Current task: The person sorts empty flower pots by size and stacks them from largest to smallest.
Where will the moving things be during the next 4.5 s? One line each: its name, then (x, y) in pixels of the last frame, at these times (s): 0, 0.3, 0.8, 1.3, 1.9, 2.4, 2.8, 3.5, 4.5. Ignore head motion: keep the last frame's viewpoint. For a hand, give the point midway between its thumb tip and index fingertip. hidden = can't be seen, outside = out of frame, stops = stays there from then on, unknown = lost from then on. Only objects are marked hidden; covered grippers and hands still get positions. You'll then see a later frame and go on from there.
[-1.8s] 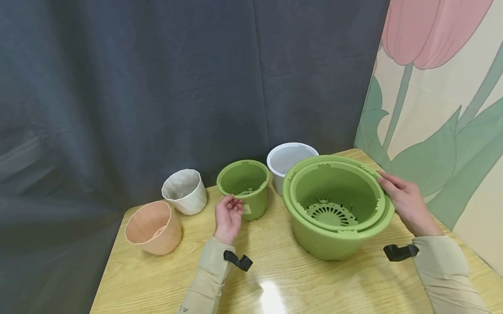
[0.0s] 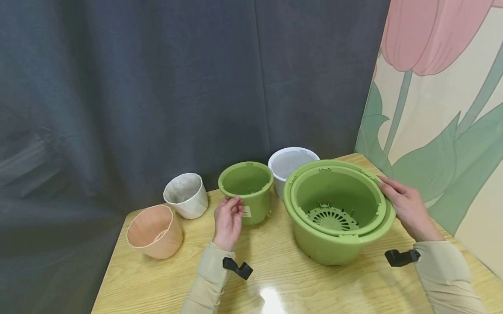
small green flower pot: (247, 192) (246, 191) (248, 189) (249, 186) (250, 183) (252, 181) (252, 180) (252, 176) (250, 170)
left hand: (241, 197) (241, 196) (241, 195) (239, 194) (238, 193) (237, 192) (236, 192) (234, 190) (231, 187)

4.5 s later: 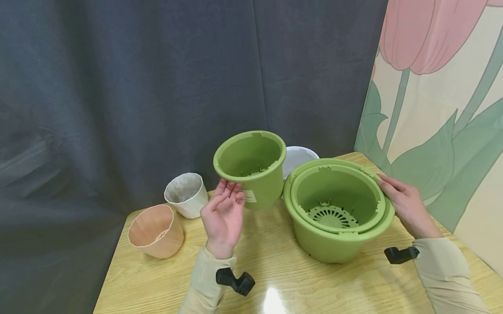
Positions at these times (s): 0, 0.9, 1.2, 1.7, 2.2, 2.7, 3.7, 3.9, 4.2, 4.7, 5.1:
small green flower pot: (251, 168) (251, 163) (256, 162) (266, 163) (280, 164) (295, 164) (317, 165) (322, 166) (331, 167) (335, 171) (335, 175)
left hand: (231, 185) (231, 184) (235, 184) (241, 184) (252, 184) (264, 185) (283, 184) (287, 185) (293, 186) (297, 188) (299, 191)

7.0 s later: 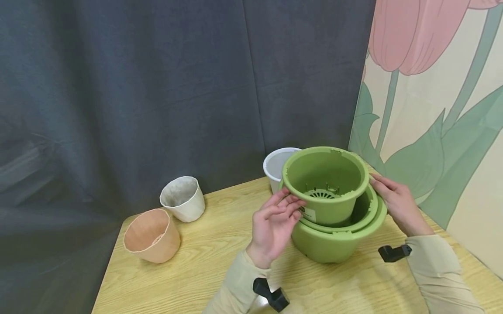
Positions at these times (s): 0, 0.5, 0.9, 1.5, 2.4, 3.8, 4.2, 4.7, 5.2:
small green flower pot: (325, 187) (328, 190) (329, 193) (330, 197) (331, 200) stops
left hand: (294, 199) (295, 199) (296, 201) (299, 205) (301, 207) (309, 211) (309, 212) (308, 212) (313, 214)

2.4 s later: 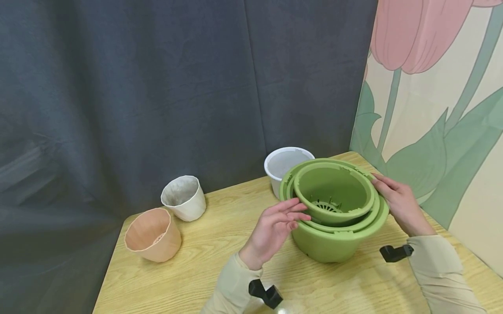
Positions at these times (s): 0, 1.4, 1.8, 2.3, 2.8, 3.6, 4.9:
left hand: (302, 207) (310, 210) (310, 212) (310, 212) (315, 214) (313, 220) (311, 221)

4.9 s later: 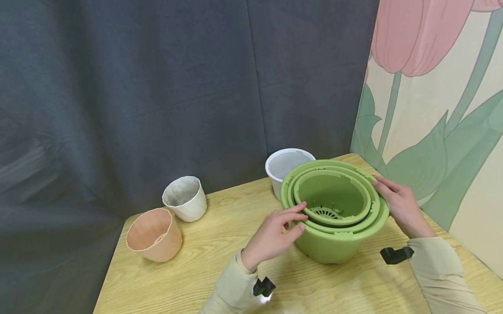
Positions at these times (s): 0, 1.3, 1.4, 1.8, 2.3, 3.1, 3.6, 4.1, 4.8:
left hand: (312, 221) (309, 216) (308, 215) (293, 202) (273, 192) (277, 188) (281, 183) (279, 183) (276, 183)

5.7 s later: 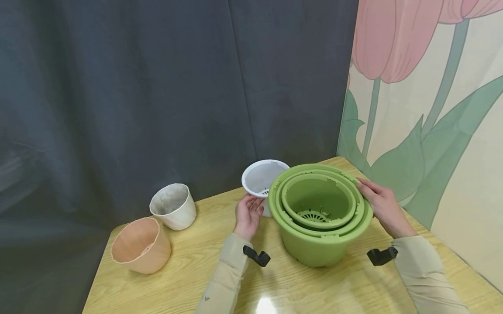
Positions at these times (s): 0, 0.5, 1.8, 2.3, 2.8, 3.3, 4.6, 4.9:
white plastic flower pot with wide rim: (265, 186) (260, 191) (258, 192) (258, 193) (255, 191) (251, 188) (248, 184) (247, 182)
left hand: (260, 193) (253, 199) (253, 199) (252, 200) (250, 199) (246, 198) (244, 195) (242, 194)

